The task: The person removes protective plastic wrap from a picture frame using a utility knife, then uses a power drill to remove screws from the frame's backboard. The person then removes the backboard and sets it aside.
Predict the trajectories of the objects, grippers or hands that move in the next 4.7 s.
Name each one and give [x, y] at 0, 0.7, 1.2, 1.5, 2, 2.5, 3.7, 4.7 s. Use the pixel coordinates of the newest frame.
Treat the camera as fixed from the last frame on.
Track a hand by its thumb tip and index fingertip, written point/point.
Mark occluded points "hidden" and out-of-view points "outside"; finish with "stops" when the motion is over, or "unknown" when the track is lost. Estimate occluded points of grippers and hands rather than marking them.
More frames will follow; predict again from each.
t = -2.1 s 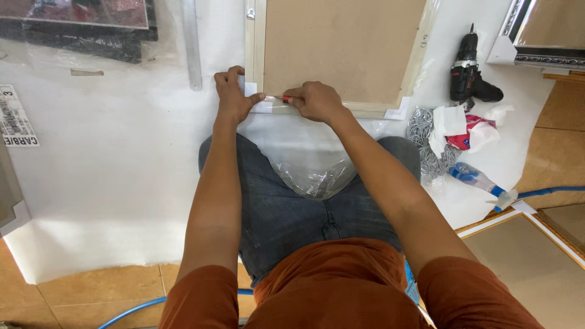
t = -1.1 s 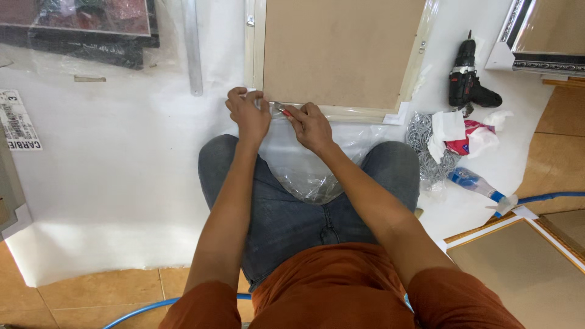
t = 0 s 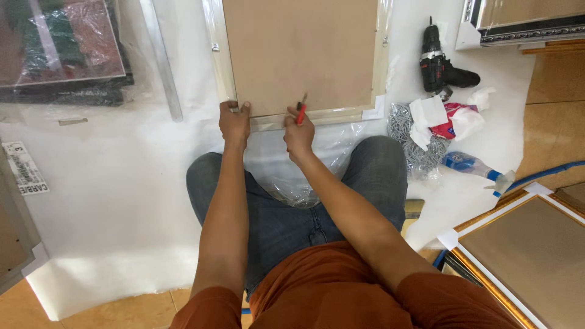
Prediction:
brown backboard: [302, 50] [298, 50] [298, 53] [298, 50] [296, 49] [297, 49] [305, 38] [398, 4]
red utility knife: [302, 111] [300, 128] [305, 124] [305, 127] [337, 121] [337, 119] [335, 117] [355, 129]
left hand: [246, 102]/[237, 107] [244, 102]/[246, 109] [243, 102]/[246, 109] [242, 101]/[245, 109] [241, 100]/[242, 111] [242, 100]/[245, 109] [267, 91]/[264, 84] [397, 106]/[399, 73]
right hand: [288, 114]/[287, 112] [299, 110]/[296, 113] [306, 108]/[302, 111] [304, 114]/[303, 115] [336, 102]/[334, 106] [338, 103]/[335, 107] [339, 100]/[335, 101] [356, 111]/[356, 110]

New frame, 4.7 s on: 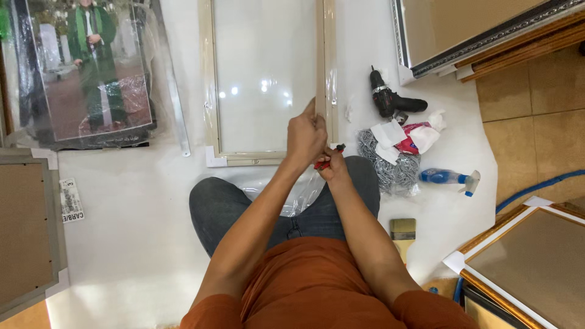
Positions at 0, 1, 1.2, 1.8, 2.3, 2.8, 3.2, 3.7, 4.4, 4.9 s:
brown backboard: [320, 59] [299, 98] [297, 101] [243, 107] [169, 128] [25, 246] outside outside outside outside
red utility knife: [326, 160] [337, 133] [336, 133] [345, 123] [231, 110] [140, 172] [188, 189] [226, 178] [220, 179] [198, 180]
left hand: [319, 115]/[318, 95] [302, 114]/[298, 100] [305, 112]/[303, 99] [215, 152]/[218, 145] [127, 298]/[126, 285] outside outside outside outside outside
right hand: [325, 145]/[324, 145] [330, 141]/[339, 143] [331, 141]/[336, 144] [339, 117]/[334, 123] [217, 109]/[221, 113] [131, 186]/[135, 174] [183, 198]/[184, 194] [222, 187]/[222, 182] [215, 187]/[215, 184] [191, 188]/[193, 185]

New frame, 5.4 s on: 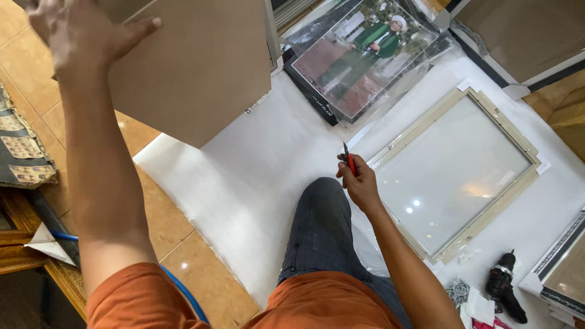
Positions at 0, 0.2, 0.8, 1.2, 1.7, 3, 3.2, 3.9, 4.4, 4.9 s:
brown backboard: [187, 64] [180, 66] [185, 63] [207, 66] [263, 111] stops
red utility knife: [348, 162] [356, 180] [384, 187] [417, 233] [474, 316] outside outside [470, 263] stops
black cordless drill: [501, 283] [501, 283] [501, 283] [501, 283] [501, 283] [501, 283] [501, 283] [501, 283] [507, 282] [518, 279]
left hand: [138, 28]/[93, 1] [136, 23]/[105, 2] [142, 26]/outside [241, 68]/[215, 27] [355, 204]/[357, 176] [388, 214]/[402, 190] [380, 189]/[379, 163] [389, 201]/[403, 193] [397, 195]/[402, 195] [387, 199]/[392, 196]
right hand: [341, 165]/[339, 160] [348, 180]/[345, 176] [377, 190]/[378, 187] [421, 230]/[409, 239] [495, 308]/[479, 305] outside outside [492, 275]/[502, 277] [506, 302]/[526, 285] [519, 299]/[537, 286]

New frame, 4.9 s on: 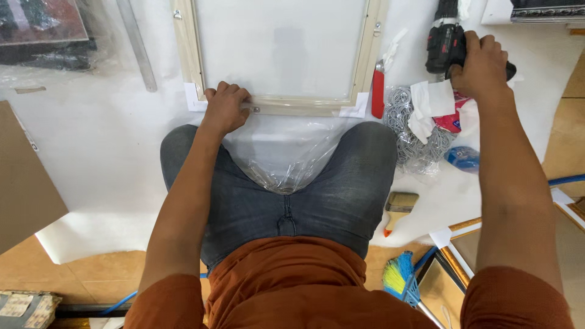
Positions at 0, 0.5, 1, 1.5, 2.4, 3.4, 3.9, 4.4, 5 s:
black cordless drill: [448, 44] [347, 84] [285, 90] [286, 91] [276, 89] [280, 134] [282, 132] [278, 128] [281, 124]
left hand: [245, 114]/[247, 103] [245, 108]/[249, 103] [248, 111]/[250, 106] [250, 111]/[252, 104] [251, 109]/[253, 105] [249, 109]/[252, 98] [246, 106]/[253, 98] [249, 105]/[254, 95] [256, 104]/[256, 89]
right hand: [457, 70]/[470, 37] [347, 107]/[351, 93] [289, 111]/[300, 110] [290, 111]/[302, 112] [287, 108]/[298, 106] [286, 153]/[294, 135] [289, 151]/[295, 135] [283, 151]/[290, 142] [291, 144]/[301, 128]

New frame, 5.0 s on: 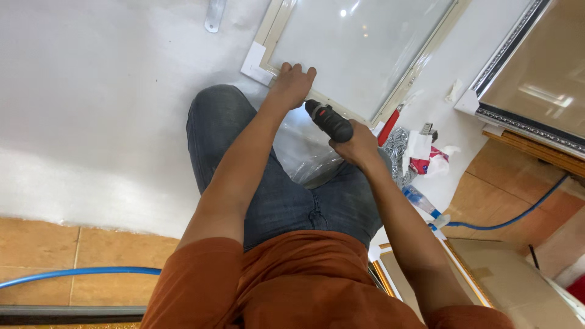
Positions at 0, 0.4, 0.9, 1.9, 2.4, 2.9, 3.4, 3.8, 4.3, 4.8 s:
black cordless drill: [330, 122] [326, 122] [331, 120] [328, 116] [329, 115] [329, 118] [414, 124] [431, 101] [424, 107] [427, 115]
left hand: [298, 91]/[307, 79] [299, 89]/[307, 79] [300, 89]/[308, 76] [297, 90]/[305, 75] [298, 91]/[306, 73] [301, 87]/[308, 73] [286, 91]/[294, 94] [282, 90]/[280, 83] [283, 90]/[277, 91] [278, 92]/[272, 91]
right hand: [333, 143]/[342, 133] [331, 142]/[338, 131] [333, 140]/[340, 127] [326, 132]/[331, 103] [326, 131]/[331, 104] [325, 133]/[331, 107] [400, 131]/[406, 124] [418, 121]/[446, 95] [412, 124]/[447, 110] [409, 139]/[439, 129]

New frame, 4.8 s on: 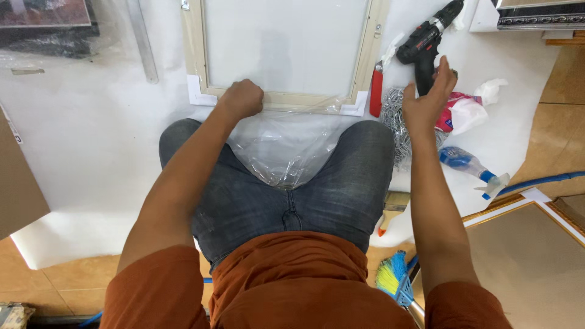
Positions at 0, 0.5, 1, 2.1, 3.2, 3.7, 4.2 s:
black cordless drill: [423, 44] [423, 44] [423, 44] [424, 49] [291, 104] [289, 107] [286, 111]
right hand: [412, 85]/[445, 56] [376, 107]/[400, 82] [339, 121]/[350, 98] [407, 73]/[421, 64] [300, 125]/[305, 118] [301, 126]/[306, 121] [298, 130]/[305, 122]

